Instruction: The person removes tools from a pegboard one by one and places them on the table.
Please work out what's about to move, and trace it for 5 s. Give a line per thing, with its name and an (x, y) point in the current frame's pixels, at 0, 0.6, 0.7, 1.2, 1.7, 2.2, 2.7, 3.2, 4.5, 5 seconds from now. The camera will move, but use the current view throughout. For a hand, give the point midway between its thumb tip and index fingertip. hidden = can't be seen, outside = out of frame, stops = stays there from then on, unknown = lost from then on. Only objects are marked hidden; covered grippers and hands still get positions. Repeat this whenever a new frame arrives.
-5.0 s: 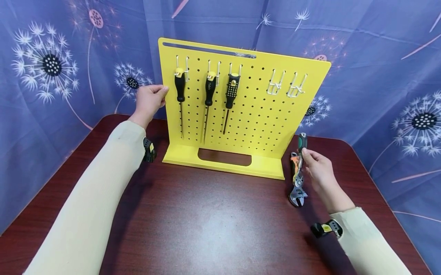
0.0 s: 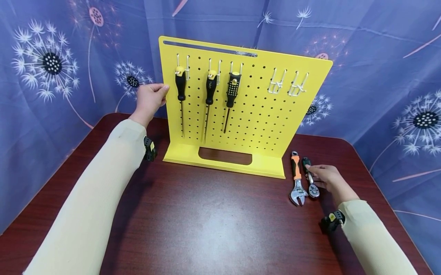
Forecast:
right hand: (311, 169) (309, 168) (310, 168) (310, 168) (317, 163) (305, 146) (281, 133) (262, 123) (241, 103) (238, 100)

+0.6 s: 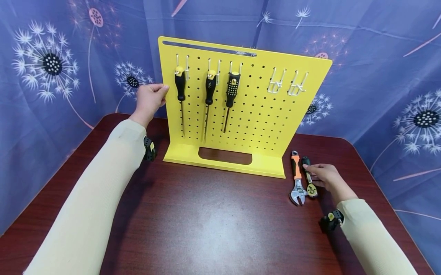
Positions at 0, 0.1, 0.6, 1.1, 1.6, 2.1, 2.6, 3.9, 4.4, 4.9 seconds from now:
right hand: (309, 168) (310, 167) (310, 168) (317, 162) (305, 146) (281, 133) (262, 123) (241, 102) (238, 100) (235, 98)

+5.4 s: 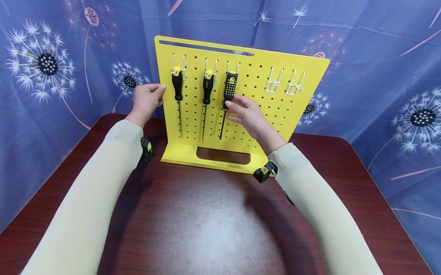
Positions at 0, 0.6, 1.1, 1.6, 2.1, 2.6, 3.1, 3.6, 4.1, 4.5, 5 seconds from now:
screwdriver with yellow-dotted black handle: (226, 105) (227, 108) (227, 109) (227, 111) (228, 111) (228, 112) (229, 112) (235, 121) (252, 131) (269, 139) (291, 146)
right hand: (230, 98) (228, 103) (228, 103) (228, 105) (229, 106) (229, 106) (230, 107) (237, 116) (258, 129) (274, 136) (294, 144)

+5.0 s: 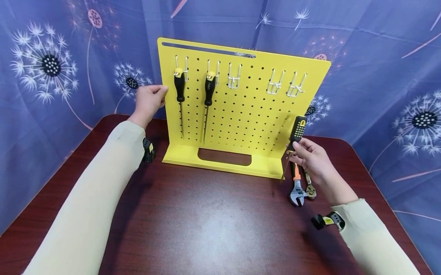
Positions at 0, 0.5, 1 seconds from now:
screwdriver with yellow-dotted black handle: (292, 147) (310, 158) (320, 167)
right hand: (296, 145) (310, 151) (319, 161)

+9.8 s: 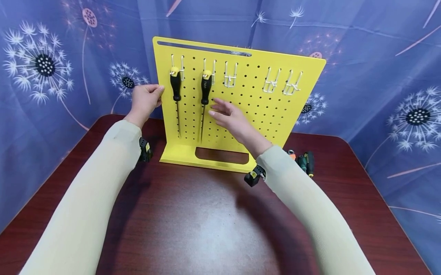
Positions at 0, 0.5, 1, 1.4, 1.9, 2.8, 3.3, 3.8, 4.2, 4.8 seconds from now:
long black screwdriver with yellow cap: (205, 105) (205, 105) (204, 105) (204, 106) (203, 109) (202, 111) stops
right hand: (214, 105) (209, 101) (207, 99) (208, 99) (207, 99) (203, 102) stops

